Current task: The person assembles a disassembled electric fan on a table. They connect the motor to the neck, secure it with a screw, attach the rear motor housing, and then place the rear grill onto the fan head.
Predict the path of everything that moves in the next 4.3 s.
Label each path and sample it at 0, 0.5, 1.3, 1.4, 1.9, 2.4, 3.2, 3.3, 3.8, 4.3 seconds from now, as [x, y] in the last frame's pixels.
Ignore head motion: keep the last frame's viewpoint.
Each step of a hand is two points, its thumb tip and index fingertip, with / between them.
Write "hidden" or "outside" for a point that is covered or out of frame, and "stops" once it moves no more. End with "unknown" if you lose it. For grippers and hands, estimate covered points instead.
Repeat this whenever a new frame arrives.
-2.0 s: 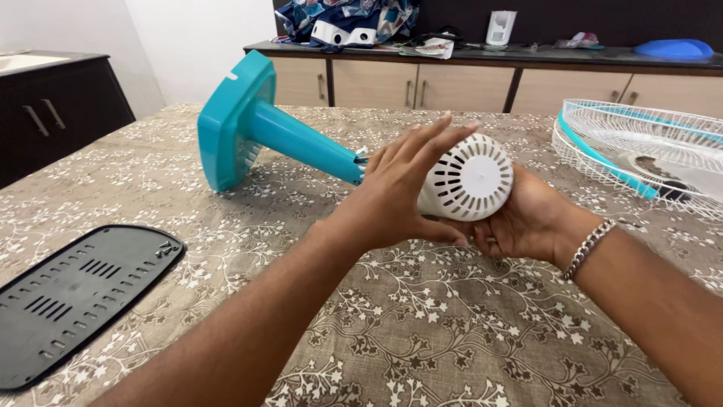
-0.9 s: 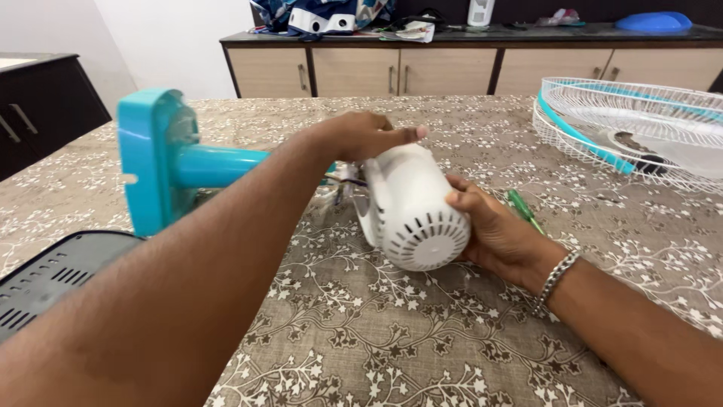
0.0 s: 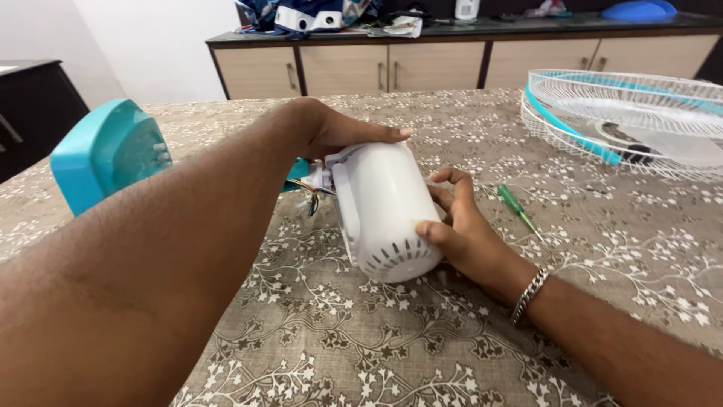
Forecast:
teal fan stand with motor: [136, 158] [99, 154] [209, 156] [207, 160] [137, 146] [122, 154] [161, 153] [154, 151] [164, 156] [151, 151]
white vented motor housing: [384, 210] [378, 200] [393, 70] [386, 73] [377, 77] [386, 90] [418, 146] [411, 144] [400, 136] [380, 119]
left hand: [405, 137]/[381, 149] [384, 123]/[358, 157] [337, 43]/outside [318, 48]/outside [280, 58]/outside [275, 65]/outside [376, 179]/[325, 7] [363, 180]/[325, 31] [342, 138]/[289, 35] [301, 89]/outside
right hand: [419, 226]/[435, 177] [408, 243]/[430, 167] [445, 85]/[467, 48] [440, 90]/[464, 48] [422, 112]/[464, 52] [440, 122]/[480, 62] [429, 198]/[468, 126] [428, 201]/[469, 129] [424, 190]/[456, 120] [407, 181]/[446, 109]

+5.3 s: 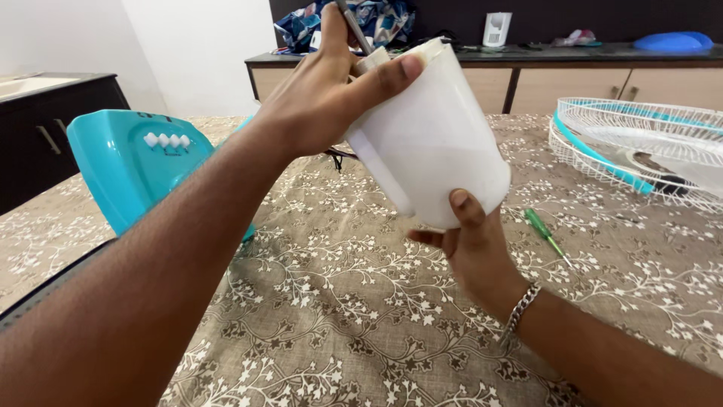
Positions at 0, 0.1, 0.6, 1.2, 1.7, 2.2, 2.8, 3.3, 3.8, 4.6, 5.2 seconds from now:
teal fan stand with motor: [192, 158] [187, 159] [201, 165] [212, 165] [212, 173] [201, 192] [211, 165] [241, 209] [247, 206] [236, 177] [224, 174]
white vented motor housing: [432, 141] [430, 136] [431, 153] [424, 147] [425, 154] [430, 159] [427, 162] [435, 162] [430, 173] [432, 162] [422, 163]
left hand: [406, 77]/[328, 10] [401, 68]/[318, 3] [403, 88]/[326, 7] [413, 92]/[343, 13] [406, 76]/[392, 72] [326, 186]/[281, 148] [288, 186]/[305, 135] [280, 232]/[305, 208] [275, 229]/[313, 200] [384, 203]/[377, 148] [374, 212]/[371, 159]
right hand: [454, 192]/[459, 166] [453, 190]/[475, 155] [446, 208]/[500, 153] [444, 197]/[465, 162] [453, 202]/[439, 202] [467, 187]/[434, 197] [454, 180]/[448, 192] [469, 138]/[468, 172] [451, 182]/[498, 172] [423, 192]/[486, 123] [419, 188]/[435, 154]

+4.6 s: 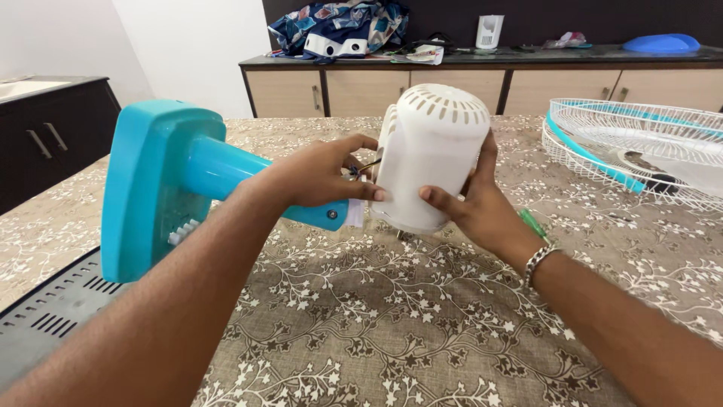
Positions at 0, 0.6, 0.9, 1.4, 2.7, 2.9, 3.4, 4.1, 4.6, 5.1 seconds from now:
teal fan stand with motor: [232, 175] [219, 172] [226, 171] [233, 172] [221, 173] [232, 168] [267, 162] [259, 168] [204, 149] [227, 200]
white vented motor housing: [429, 158] [420, 160] [418, 154] [421, 155] [391, 197] [397, 203] [419, 224] [418, 222] [411, 196] [407, 218]
left hand: [381, 200]/[374, 145] [371, 210]/[367, 156] [379, 219]/[360, 164] [382, 235]/[361, 173] [341, 150]/[341, 130] [337, 156]/[345, 133] [304, 186]/[296, 211] [410, 233]/[382, 171] [415, 223]/[372, 154] [385, 238]/[365, 193]
right hand: [420, 189]/[483, 120] [417, 185]/[432, 151] [420, 174]/[436, 143] [400, 206]/[447, 149] [420, 172]/[417, 148] [418, 187]/[441, 139] [433, 233]/[456, 151] [425, 232]/[457, 143] [424, 203]/[454, 113] [404, 234]/[447, 145]

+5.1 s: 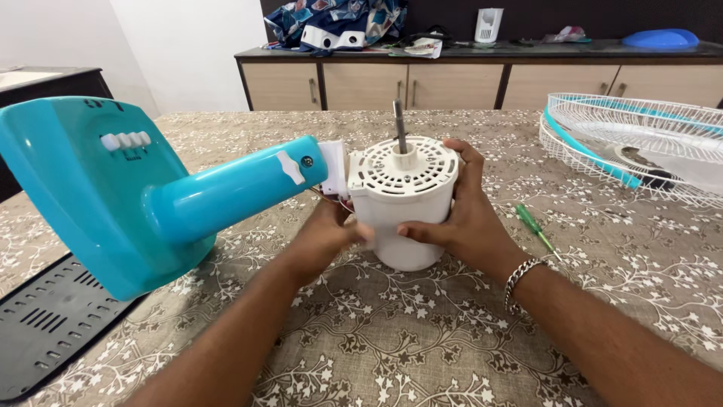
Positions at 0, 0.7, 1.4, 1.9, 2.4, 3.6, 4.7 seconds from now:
teal fan stand with motor: [220, 194] [242, 200] [268, 199] [276, 193] [267, 200] [240, 207] [247, 206]
white vented motor housing: [403, 215] [406, 217] [407, 225] [406, 226] [406, 228] [402, 232] [405, 226]
left hand: [381, 235]/[362, 190] [368, 142]/[374, 118] [399, 145]/[389, 157] [425, 135]/[401, 158] [430, 137]/[400, 161] [351, 172]/[376, 167] [353, 199]/[365, 186]
right hand: [400, 231]/[444, 141] [404, 232]/[448, 140] [406, 246]/[444, 157] [407, 244]/[447, 166] [408, 247]/[448, 170] [403, 253]/[439, 168] [403, 245]/[443, 160]

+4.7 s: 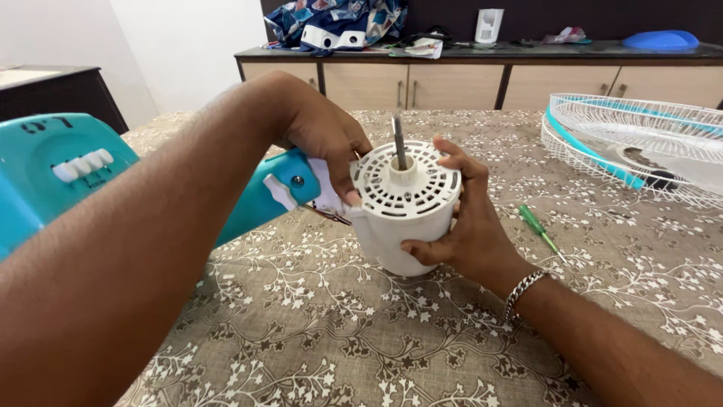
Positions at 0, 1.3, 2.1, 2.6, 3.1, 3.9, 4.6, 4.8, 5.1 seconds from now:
teal fan stand with motor: [243, 209] [208, 203] [185, 114] [215, 177] [212, 205] [213, 207] [203, 196] [198, 198] [202, 203]
white vented motor housing: [404, 230] [409, 222] [416, 162] [409, 220] [402, 222] [411, 229] [415, 241] stops
green screwdriver: [540, 231] [540, 231] hidden hidden [546, 229] [393, 57] [435, 79] [419, 74] [416, 112]
left hand: [351, 202]/[364, 188] [288, 186]/[303, 166] [344, 68]/[332, 79] [347, 142]/[341, 145] [352, 181]/[347, 154] [375, 210]/[356, 157] [390, 220]/[372, 156] [395, 225]/[377, 161] [391, 218]/[369, 158]
right hand: [402, 249]/[443, 162] [412, 232]/[456, 151] [532, 154]/[530, 144] [500, 178]/[522, 178] [533, 226]/[542, 237] [426, 14]/[404, 44] [453, 55]/[451, 55] [428, 43]/[426, 39] [412, 103]/[416, 85]

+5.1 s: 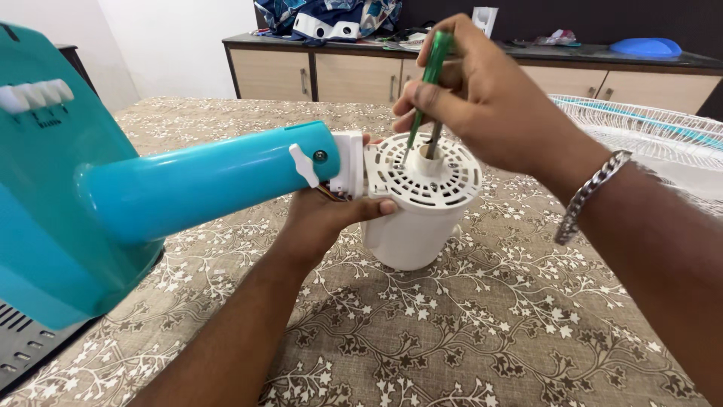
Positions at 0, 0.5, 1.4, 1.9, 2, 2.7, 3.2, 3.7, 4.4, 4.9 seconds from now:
green screwdriver: [425, 96] [422, 88] [408, 95] [390, 91] [389, 91] [397, 101] [405, 104] [382, 98] [388, 106] [400, 106]
left hand: [391, 206]/[368, 144] [384, 203]/[359, 143] [376, 197]/[354, 142] [371, 199]/[352, 139] [373, 202]/[354, 140] [373, 203]/[354, 143] [372, 204]/[354, 144] [350, 182]/[347, 143] [361, 185]/[351, 144] [376, 209]/[354, 144]
right hand: [418, 87]/[423, 68] [414, 88]/[418, 65] [405, 83]/[387, 50] [396, 58]/[366, 24] [384, 60]/[359, 30] [388, 63]/[372, 43] [396, 77]/[392, 46] [376, 68]/[364, 42] [373, 81]/[366, 51] [386, 86]/[380, 46]

